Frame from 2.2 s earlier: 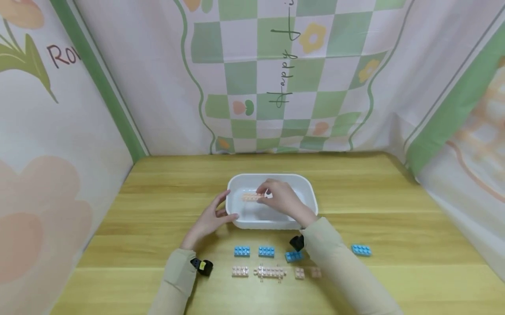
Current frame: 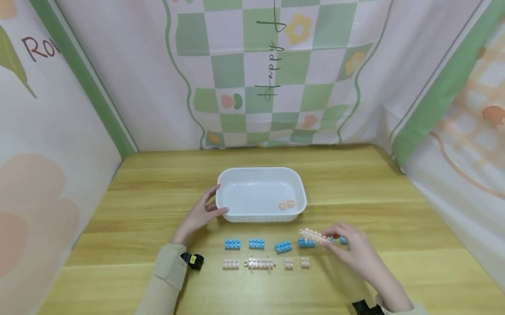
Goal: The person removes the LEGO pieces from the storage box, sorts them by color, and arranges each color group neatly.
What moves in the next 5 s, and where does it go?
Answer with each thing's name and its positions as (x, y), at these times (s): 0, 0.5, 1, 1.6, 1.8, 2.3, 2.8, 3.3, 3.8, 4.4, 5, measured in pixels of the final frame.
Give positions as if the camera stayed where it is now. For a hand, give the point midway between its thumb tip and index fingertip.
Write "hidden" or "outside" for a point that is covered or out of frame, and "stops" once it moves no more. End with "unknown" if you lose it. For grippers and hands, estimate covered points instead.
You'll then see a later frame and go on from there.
long pale pink LEGO piece with axles: (315, 235) (323, 247) (328, 257) (331, 261) stops
right hand: (331, 240) (339, 250) (344, 259) (345, 263) (345, 263) (348, 259) (346, 232) (322, 206) (303, 196) (295, 198) (292, 203)

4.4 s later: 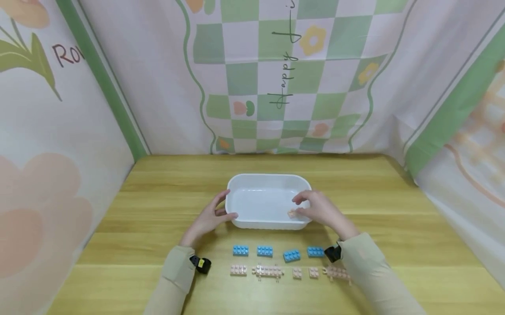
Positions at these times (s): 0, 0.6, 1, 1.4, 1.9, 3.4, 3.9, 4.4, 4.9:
small pale pink square LEGO brick: (292, 214) (291, 212) (291, 212) (291, 213) (289, 210) (319, 210) (342, 223) (362, 249) (371, 269)
right hand: (304, 206) (301, 210) (301, 212) (301, 212) (300, 209) (328, 209) (352, 225) (372, 249) (379, 270)

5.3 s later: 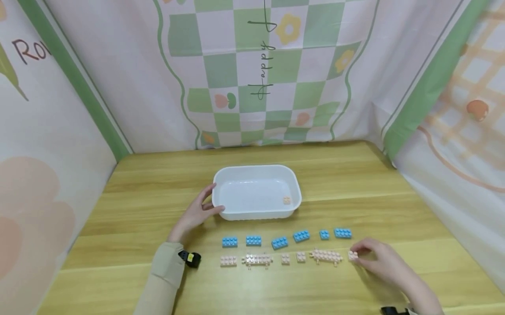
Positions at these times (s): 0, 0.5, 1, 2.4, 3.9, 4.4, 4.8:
small pale pink square LEGO brick: (286, 200) (286, 200) (286, 200) hidden (278, 189) (284, 192) (303, 194)
right hand: (360, 256) (361, 256) (364, 236) (294, 197) (286, 190) (291, 191) (311, 195)

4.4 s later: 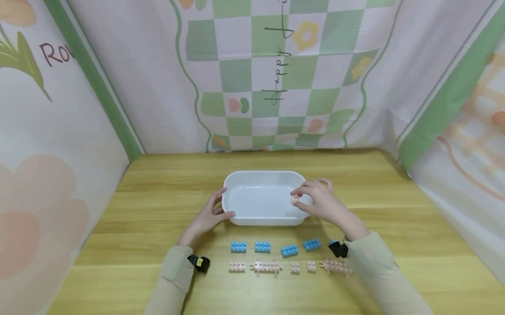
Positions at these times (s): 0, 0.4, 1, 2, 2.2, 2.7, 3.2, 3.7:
small pale pink square LEGO brick: (295, 199) (316, 203) (368, 220) (394, 268) (392, 272) (387, 274) (387, 274) hidden
right hand: (303, 199) (324, 204) (376, 221) (402, 267) (401, 271) (396, 273) (394, 273) unknown

